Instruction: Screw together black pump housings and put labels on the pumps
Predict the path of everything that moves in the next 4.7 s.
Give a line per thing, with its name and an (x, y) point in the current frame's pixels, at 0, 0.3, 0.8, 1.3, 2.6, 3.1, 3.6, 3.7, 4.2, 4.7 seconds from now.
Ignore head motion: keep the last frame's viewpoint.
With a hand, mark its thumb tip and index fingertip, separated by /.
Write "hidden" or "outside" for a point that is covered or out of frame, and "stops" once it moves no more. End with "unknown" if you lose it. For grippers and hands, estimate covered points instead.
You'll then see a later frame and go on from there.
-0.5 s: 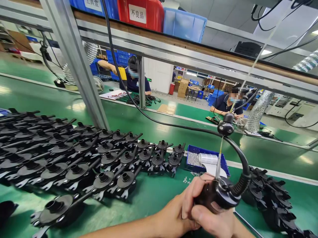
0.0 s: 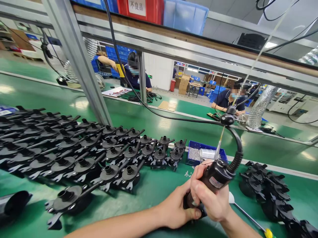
black corded electric screwdriver: (227, 180) (234, 177) (219, 165) (220, 169) (220, 179) (228, 172) (211, 167) (211, 166) (210, 166) (213, 168)
black pump housing: (195, 205) (190, 193) (191, 194) (192, 194) (190, 191) (194, 200) stops
left hand: (205, 220)/(205, 181) (198, 208)/(193, 173) (197, 202)/(192, 174) (197, 202)/(191, 173) (195, 200)/(191, 172) (202, 219)/(193, 181) (203, 219)/(195, 183) (203, 218)/(195, 183) (202, 219)/(195, 183) (201, 221)/(196, 181)

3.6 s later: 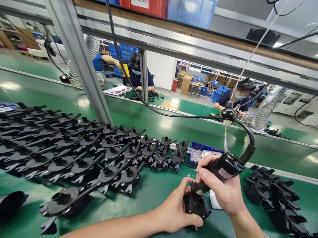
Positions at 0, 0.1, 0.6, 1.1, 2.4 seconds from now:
black corded electric screwdriver: (218, 173) (217, 172) (216, 171) (219, 175) (233, 172)
left hand: (206, 230)/(198, 187) (207, 229)/(198, 187) (206, 229)/(197, 188) (205, 232)/(199, 186) outside/(190, 184)
right hand: (201, 168)/(205, 167) (200, 170)/(205, 169) (200, 173)/(205, 167) (206, 169)/(210, 169) (221, 159)/(222, 160)

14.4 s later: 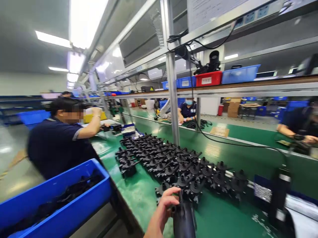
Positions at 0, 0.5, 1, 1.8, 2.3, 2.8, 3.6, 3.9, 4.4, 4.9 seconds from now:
black corded electric screwdriver: (280, 197) (280, 197) (280, 197) (278, 196) (301, 212) (277, 209) (270, 208) (268, 208) (299, 207) (284, 205)
black pump housing: (183, 218) outside (249, 231) outside (255, 237) outside outside outside outside outside
left hand: (179, 212)/(178, 207) outside/(270, 232) (235, 204)/(259, 223) outside/(250, 226) outside/(251, 211) outside outside outside outside/(251, 211) outside/(248, 225)

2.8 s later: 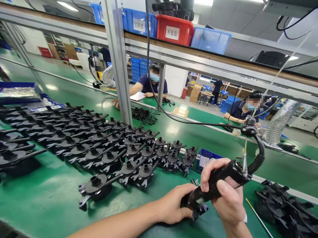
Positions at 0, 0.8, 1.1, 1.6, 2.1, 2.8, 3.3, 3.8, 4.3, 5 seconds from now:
black corded electric screwdriver: (219, 183) (212, 180) (211, 181) (231, 175) (221, 175) (232, 179) (221, 180) (216, 181) (219, 178) (214, 183)
black pump housing: (195, 204) (195, 204) (195, 205) (192, 204) (195, 204) (192, 199) (193, 197) (192, 199) (199, 211) (200, 213)
left hand: (200, 218)/(201, 200) (199, 218)/(200, 200) (199, 220)/(200, 202) (194, 212)/(195, 179) (195, 210)/(191, 191) (193, 203)/(191, 181) (193, 199)/(190, 181) (194, 202)/(190, 183) (199, 216)/(195, 191) (198, 220)/(199, 191)
right hand: (221, 179)/(216, 170) (197, 173)/(201, 173) (197, 172)/(201, 170) (223, 164)/(228, 160) (208, 169)/(212, 165) (217, 172)/(222, 168) (209, 177)/(213, 173) (208, 174)/(212, 171) (209, 167)/(211, 168) (211, 189)/(205, 170)

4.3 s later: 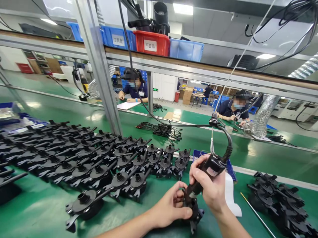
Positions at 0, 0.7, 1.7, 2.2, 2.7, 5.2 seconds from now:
black corded electric screwdriver: (205, 176) (200, 181) (204, 185) (202, 186) (203, 188) (215, 160)
left hand: (193, 216)/(189, 192) (193, 220)/(194, 192) (190, 188)/(186, 192) (183, 187)/(185, 189) (187, 190)/(188, 188) unknown
right hand: (193, 167)/(196, 167) (192, 187)/(190, 170) (221, 184)/(194, 171) (215, 185)/(195, 179) (184, 203)/(189, 187) (211, 148)/(212, 150)

